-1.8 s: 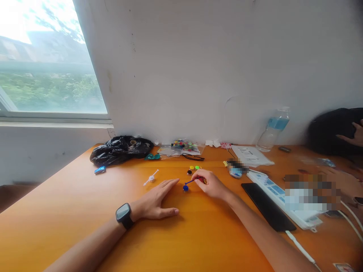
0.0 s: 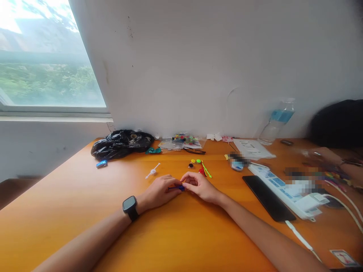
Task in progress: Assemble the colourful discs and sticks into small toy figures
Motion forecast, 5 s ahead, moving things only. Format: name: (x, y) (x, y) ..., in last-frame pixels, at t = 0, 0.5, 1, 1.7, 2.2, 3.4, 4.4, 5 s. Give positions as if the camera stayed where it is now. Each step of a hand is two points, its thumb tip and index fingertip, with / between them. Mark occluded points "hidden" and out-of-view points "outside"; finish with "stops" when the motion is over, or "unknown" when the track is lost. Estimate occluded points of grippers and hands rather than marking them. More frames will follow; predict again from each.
lime green stick: (207, 170) (207, 170) (207, 170) (207, 170) (207, 170) (206, 170) (203, 165) (201, 161)
left hand: (180, 191)/(182, 189) (180, 191)/(182, 189) (180, 191)/(181, 189) (181, 192)/(181, 191) (182, 195)/(179, 194) (176, 181)/(180, 172) (176, 180)/(181, 175) (177, 182)/(182, 177)
right hand: (181, 185)/(182, 184) (181, 185)/(182, 186) (182, 185)/(182, 187) (182, 185)/(182, 187) (182, 185)/(183, 186) (207, 167)/(208, 170) (206, 167)/(204, 169) (206, 163)/(206, 166)

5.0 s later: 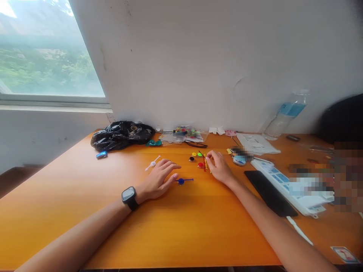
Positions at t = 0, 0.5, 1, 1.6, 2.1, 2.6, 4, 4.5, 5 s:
blue disc: (181, 181) (181, 181) (171, 173) (162, 166) stops
blue stick: (185, 181) (185, 181) (186, 188) (166, 163) (165, 162) stops
black disc: (192, 159) (192, 159) (192, 159) (191, 161) (187, 180) (187, 180) (184, 181) (181, 182) (182, 183)
black stick: hidden (198, 155) (197, 158) (196, 161) (191, 172) (184, 177) (186, 179) (182, 181) (183, 181)
lime green stick: (202, 154) hidden hidden hidden (217, 165) stops
left hand: (177, 175)/(182, 170) (178, 176)/(183, 170) (184, 192)/(187, 186) (165, 165)/(166, 161) (177, 177)/(183, 166) (178, 179)/(180, 179) (181, 187)/(187, 182) (181, 185)/(185, 183) (180, 186)/(184, 185)
right hand: (207, 157)/(208, 159) (208, 159)/(204, 161) (207, 162)/(202, 165) (206, 163)/(202, 168) (201, 170)/(199, 175) (189, 176)/(190, 174) (188, 180)/(189, 182) (187, 181)/(187, 183) (190, 183)/(187, 184)

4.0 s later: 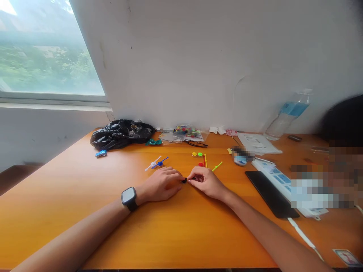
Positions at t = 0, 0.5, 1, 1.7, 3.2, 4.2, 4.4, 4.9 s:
blue stick: (163, 161) (163, 161) (163, 161) (163, 161) (163, 161) (171, 168) (173, 169) (169, 167)
black disc: (184, 181) (180, 182) (182, 183) (181, 182) (180, 182) (166, 168) stops
black stick: (185, 179) (182, 180) (183, 181) (183, 182) (182, 183) (169, 167) (171, 168) (166, 170)
left hand: (180, 187)/(187, 183) (181, 185)/(185, 183) (179, 186)/(184, 185) (180, 179)/(181, 175) (170, 167)/(174, 169) (171, 169)/(170, 169) (172, 170)/(174, 165) (174, 174)/(178, 170)
right hand: (188, 180)/(189, 182) (187, 181)/(187, 183) (190, 183)/(187, 184) (192, 167)/(191, 171) (208, 161)/(208, 164) (210, 159)/(211, 163) stops

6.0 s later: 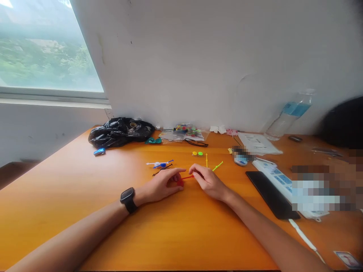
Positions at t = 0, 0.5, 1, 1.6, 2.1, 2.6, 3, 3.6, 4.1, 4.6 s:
blue stick: (166, 165) (166, 165) (166, 165) (166, 165) (166, 165) (170, 161) (165, 157) (167, 156) (163, 158) (166, 158)
black disc: (163, 170) (163, 170) (163, 170) (163, 170) (163, 170) (162, 168) (160, 161) hidden hidden hidden
red stick: (188, 178) (179, 185) (177, 182) (184, 181) (184, 182) stops
left hand: (182, 187)/(187, 174) (183, 190)/(185, 182) (182, 189)/(183, 186) (184, 187)/(181, 190) (184, 190)/(182, 189) (166, 166)/(170, 164) (165, 162)/(165, 161) (164, 159)/(164, 161) (166, 161)/(164, 158) (167, 161)/(167, 161)
right hand: (192, 174)/(191, 177) (183, 181)/(186, 180) (181, 184)/(187, 180) (183, 181)/(188, 181) (182, 181)/(186, 181) (203, 157)/(197, 173) (217, 149)/(215, 156) (210, 162)/(207, 161) (210, 162)/(208, 164) (212, 159)/(211, 161)

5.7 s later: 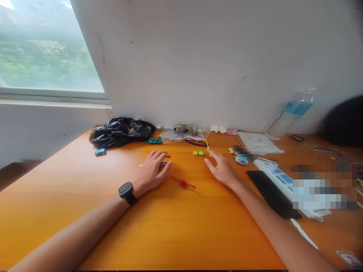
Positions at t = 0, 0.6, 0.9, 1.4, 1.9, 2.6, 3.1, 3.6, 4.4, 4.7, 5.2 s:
red disc: (183, 183) (183, 183) (183, 184) (182, 180) (167, 164) stops
red stick: (185, 184) (185, 184) (181, 188) (186, 177) (165, 167) (168, 159) (165, 161) stops
yellow disc: (195, 153) (195, 153) (195, 153) (195, 153) (195, 153) (195, 153) (195, 153) (184, 176) (182, 183) stops
yellow stick: (208, 147) (199, 150) (198, 150) (198, 153) (199, 154) (200, 155) (200, 155) (192, 173) (184, 181) (184, 183) (185, 183)
left hand: (171, 163)/(173, 159) (186, 204)/(196, 177) (187, 205)/(192, 185) (177, 183)/(188, 183) (168, 165)/(170, 164) (168, 166)/(172, 159) (183, 192)/(191, 174) (183, 192)/(185, 164) (183, 186)/(186, 180) (184, 185)/(182, 186) (185, 185)/(183, 185)
right hand: (206, 159)/(205, 150) (201, 164)/(199, 154) (200, 165)/(199, 155) (202, 162)/(200, 156) (203, 161)/(201, 159) (208, 160)/(202, 159) (208, 161)/(201, 160) (204, 173)/(201, 178) (189, 182)/(185, 183) (190, 184)/(185, 187) (190, 183)/(186, 188)

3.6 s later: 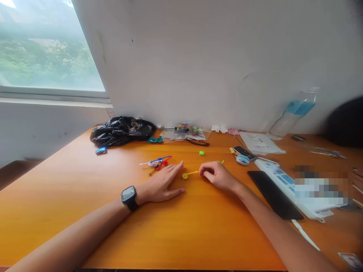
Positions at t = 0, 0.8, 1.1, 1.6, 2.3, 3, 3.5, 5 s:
yellow disc: (185, 176) (182, 183) stops
yellow stick: (193, 173) (184, 180) (185, 183) stops
lime green stick: (222, 162) (222, 162) (222, 162) (222, 162) (222, 162) (222, 162) (214, 172) (209, 156)
left hand: (183, 192)/(186, 163) (183, 186)/(186, 180) (184, 185)/(183, 186) (185, 185)/(184, 185) (186, 192)/(185, 185) (174, 170)/(179, 166) (159, 152)/(157, 155) (158, 163)/(167, 156)
right hand: (205, 173)/(201, 178) (189, 182)/(186, 183) (191, 184)/(186, 187) (190, 183)/(187, 188) (189, 180)/(188, 178) (214, 153)/(211, 159) (218, 165)/(216, 166) (213, 159)/(213, 160)

